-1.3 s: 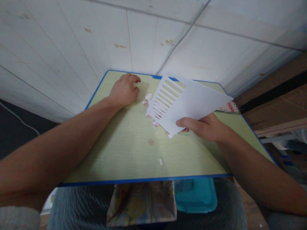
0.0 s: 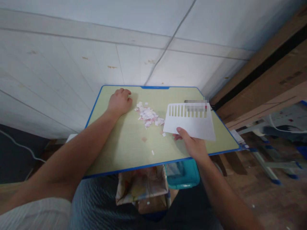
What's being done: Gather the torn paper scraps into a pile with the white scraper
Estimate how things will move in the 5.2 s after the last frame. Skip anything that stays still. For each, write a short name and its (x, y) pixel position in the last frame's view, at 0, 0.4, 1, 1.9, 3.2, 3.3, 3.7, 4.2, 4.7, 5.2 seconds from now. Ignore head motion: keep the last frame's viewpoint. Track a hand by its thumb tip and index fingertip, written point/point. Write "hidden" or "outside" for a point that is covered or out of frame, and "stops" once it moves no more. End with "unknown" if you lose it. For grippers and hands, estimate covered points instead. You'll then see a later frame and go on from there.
white slotted plastic scraper: (189, 121) (178, 124) (174, 125) (187, 123) (194, 119) (196, 117) (195, 117) (193, 121) (195, 122) (191, 124)
right hand: (177, 128)/(177, 139) (167, 130)/(166, 136) (165, 131)/(162, 141) (176, 129)/(177, 140) (180, 124)/(182, 137) (180, 121)/(180, 135) (182, 120)/(180, 132) (180, 126)/(182, 136) (181, 129)/(181, 139) (179, 133)/(183, 147)

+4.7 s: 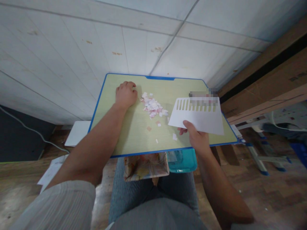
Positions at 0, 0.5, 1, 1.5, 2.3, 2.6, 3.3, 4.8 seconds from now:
white slotted plastic scraper: (197, 115) (193, 117) (201, 122) (206, 121) (205, 126) (203, 124) (206, 118) (199, 106)
right hand: (184, 121)/(183, 130) (181, 125)/(184, 137) (188, 131)/(192, 142) (193, 129)/(198, 141) (195, 136)/(198, 134) (191, 132)/(194, 134) (194, 124)/(195, 130) (185, 114)/(187, 117)

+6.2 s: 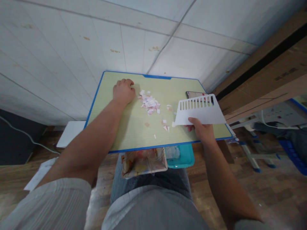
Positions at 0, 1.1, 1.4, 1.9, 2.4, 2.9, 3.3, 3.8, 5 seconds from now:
white slotted plastic scraper: hidden (193, 119) (194, 121) (197, 113) (201, 121) (194, 118) (194, 113) (193, 118) (204, 117)

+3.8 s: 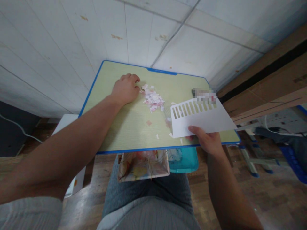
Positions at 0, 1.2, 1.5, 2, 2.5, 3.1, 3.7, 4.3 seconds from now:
white slotted plastic scraper: (201, 118) (213, 118) (209, 105) (208, 119) (208, 123) (199, 111) (198, 125) (203, 125)
left hand: (135, 88)/(140, 82) (134, 88)/(138, 83) (135, 88)/(139, 83) (134, 86)/(138, 83) (130, 97)/(132, 90) (130, 92)/(128, 86) stops
right hand: (188, 127)/(195, 135) (201, 125)/(203, 128) (196, 110)/(196, 114) (195, 127)/(199, 133) (195, 130)/(198, 137) (184, 120)/(184, 128) (182, 134)/(187, 143) (185, 132)/(187, 143)

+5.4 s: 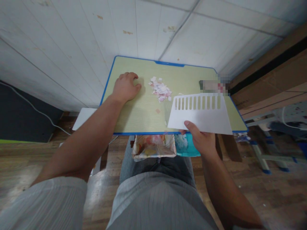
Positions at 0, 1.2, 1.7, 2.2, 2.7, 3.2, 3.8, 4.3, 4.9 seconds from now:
white slotted plastic scraper: (200, 112) (184, 97) (185, 105) (204, 103) (210, 86) (206, 100) (199, 110) (195, 108) (188, 110)
right hand: (182, 120)/(184, 132) (170, 107)/(172, 118) (172, 116)/(176, 126) (189, 109)/(191, 114) (194, 93)/(195, 96) (192, 108)/(194, 116) (183, 118)/(187, 127) (180, 116)/(184, 126) (174, 119)/(180, 131)

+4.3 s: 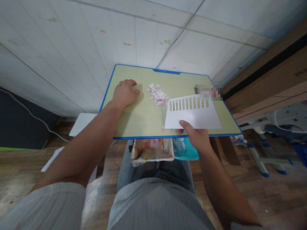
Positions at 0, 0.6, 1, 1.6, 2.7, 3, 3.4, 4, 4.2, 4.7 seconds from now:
white slotted plastic scraper: (191, 112) (185, 115) (189, 113) (193, 112) (201, 103) (201, 106) (211, 117) (210, 116) (209, 109) (195, 97)
left hand: (137, 91)/(137, 86) (137, 91)/(137, 86) (137, 91)/(137, 86) (137, 91)/(137, 86) (135, 90)/(135, 86) (135, 90)/(135, 86) (135, 90)/(134, 86) (134, 91)/(134, 86) (135, 91)/(135, 87) (136, 84)/(136, 79)
right hand: (178, 121)/(181, 130) (172, 123)/(177, 135) (175, 121)/(180, 130) (178, 119)/(181, 127) (187, 110)/(188, 117) (188, 112)/(188, 119) (197, 123)/(200, 132) (197, 121)/(200, 126) (194, 113)/(194, 118) (182, 103)/(182, 108)

